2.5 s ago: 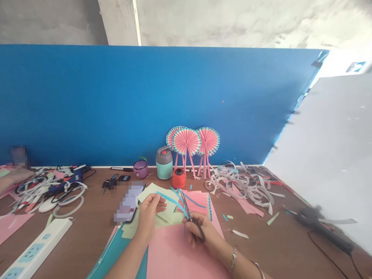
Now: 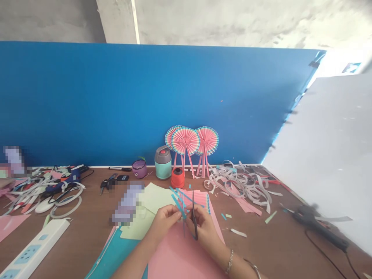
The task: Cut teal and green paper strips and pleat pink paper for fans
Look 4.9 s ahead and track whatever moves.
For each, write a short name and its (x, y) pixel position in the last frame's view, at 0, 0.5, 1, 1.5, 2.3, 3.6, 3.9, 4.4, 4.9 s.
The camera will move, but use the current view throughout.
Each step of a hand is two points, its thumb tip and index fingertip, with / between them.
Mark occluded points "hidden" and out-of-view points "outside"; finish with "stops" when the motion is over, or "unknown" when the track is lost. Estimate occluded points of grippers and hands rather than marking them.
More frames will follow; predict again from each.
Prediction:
black-handled scissors: (194, 217) (192, 217) (188, 221) (185, 226) stops
teal paper strip: (179, 208) (172, 204) stops
left hand: (183, 213)/(181, 219) (172, 202)/(169, 207) (168, 198)/(166, 203) stops
right hand: (186, 220)/(187, 211) (184, 224)/(185, 216) (181, 230)/(183, 220) (179, 236)/(182, 231) (181, 239)/(179, 234) (179, 235)/(180, 236) stops

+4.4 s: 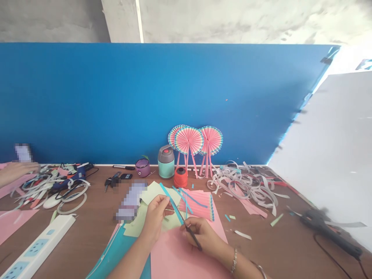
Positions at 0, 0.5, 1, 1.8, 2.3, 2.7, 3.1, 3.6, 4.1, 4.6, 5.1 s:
left hand: (171, 197)/(168, 204) (171, 198)/(169, 205) (171, 198)/(169, 205) (172, 198)/(169, 205) (171, 198)/(169, 205) (172, 199)/(170, 206) (174, 200)/(171, 207) (176, 203)/(173, 208) stops

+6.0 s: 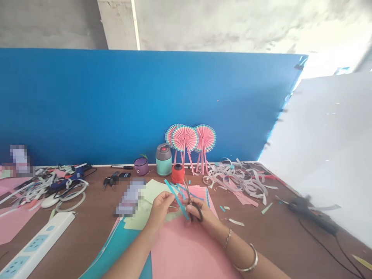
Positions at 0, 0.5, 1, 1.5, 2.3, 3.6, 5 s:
black-handled scissors: (191, 202) (190, 208) (189, 208) (187, 214) (187, 215) (186, 214) (207, 192)
teal paper strip: (177, 198) (175, 199) (174, 201) (182, 207) (182, 208) (182, 207) (182, 197)
right hand: (186, 207)/(184, 205) (184, 217)/(183, 208) (183, 214)/(182, 212) (181, 223)/(182, 221) (182, 223)/(179, 220) (185, 223)/(183, 221) (202, 195)/(202, 187)

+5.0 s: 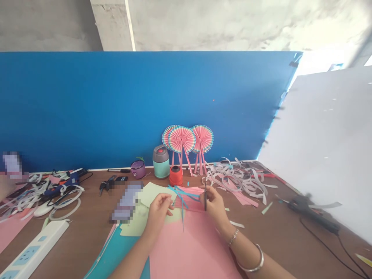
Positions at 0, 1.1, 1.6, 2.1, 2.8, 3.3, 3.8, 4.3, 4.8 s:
black-handled scissors: (205, 194) (205, 194) (204, 194) (206, 194) (198, 204) (213, 194) (212, 193) (212, 193) (202, 199)
teal paper strip: (180, 200) (166, 186) (162, 185) (181, 227) stops
small pale green paper sheet: (152, 192) (152, 192) (151, 195) (139, 178) (176, 201) (192, 181) (192, 181) (192, 182) (177, 182)
left hand: (172, 199)/(173, 201) (162, 206)/(164, 199) (152, 197)/(156, 192) (139, 194)/(141, 186) (163, 193)/(163, 190) (161, 191)/(164, 186) (166, 181)/(165, 179) (166, 178)/(166, 182) (173, 190)/(174, 190)
right hand: (201, 197)/(200, 189) (202, 196)/(201, 189) (201, 196)/(200, 190) (204, 193)/(206, 184) (190, 207)/(188, 201) (206, 193)/(207, 188) (205, 192)/(206, 189) (205, 193)/(206, 189) (194, 201)/(194, 197)

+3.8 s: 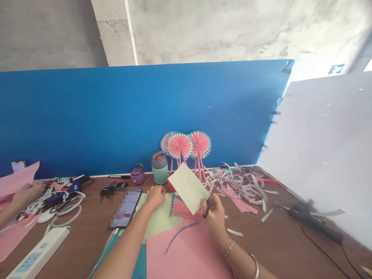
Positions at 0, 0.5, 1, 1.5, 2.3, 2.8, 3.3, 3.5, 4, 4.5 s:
black-handled scissors: (209, 200) (209, 200) (198, 206) (188, 217) (186, 219) (198, 204) (200, 208) (195, 211) (193, 200) (199, 204)
small pale green paper sheet: (189, 188) (188, 188) (174, 189) (161, 199) (161, 191) (164, 192) (183, 210) (185, 219) (186, 215) (177, 204)
left hand: (165, 187)/(164, 185) (165, 185)/(165, 188) (170, 196)/(172, 196) (152, 194)/(153, 197) (153, 194)/(154, 199) (156, 195)/(158, 199) (172, 206)/(178, 212) (185, 217)/(188, 208) (186, 217)/(189, 204) (175, 204)/(175, 198)
right hand: (202, 199)/(203, 195) (202, 200)/(203, 196) (190, 208)/(191, 204) (181, 221)/(182, 221) (180, 227)/(181, 224) (189, 206)/(189, 202) (191, 209)/(189, 201) (186, 216)/(185, 208) (184, 217)/(184, 205) (191, 207)/(190, 201)

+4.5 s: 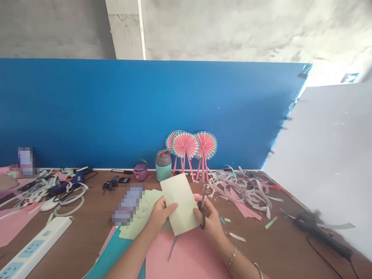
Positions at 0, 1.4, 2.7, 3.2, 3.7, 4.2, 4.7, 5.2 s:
black-handled scissors: (203, 205) (188, 219) stops
small pale green paper sheet: (181, 204) (163, 190) (164, 191) stops
left hand: (178, 204)/(177, 198) (154, 189)/(154, 191) (156, 190)/(155, 193) stops
right hand: (195, 208)/(194, 201) (182, 223)/(180, 221) (181, 224)/(181, 222) (181, 224)/(182, 223) (181, 224)/(183, 225) (181, 224)/(183, 224) (181, 224)/(185, 227) (180, 225)/(183, 222)

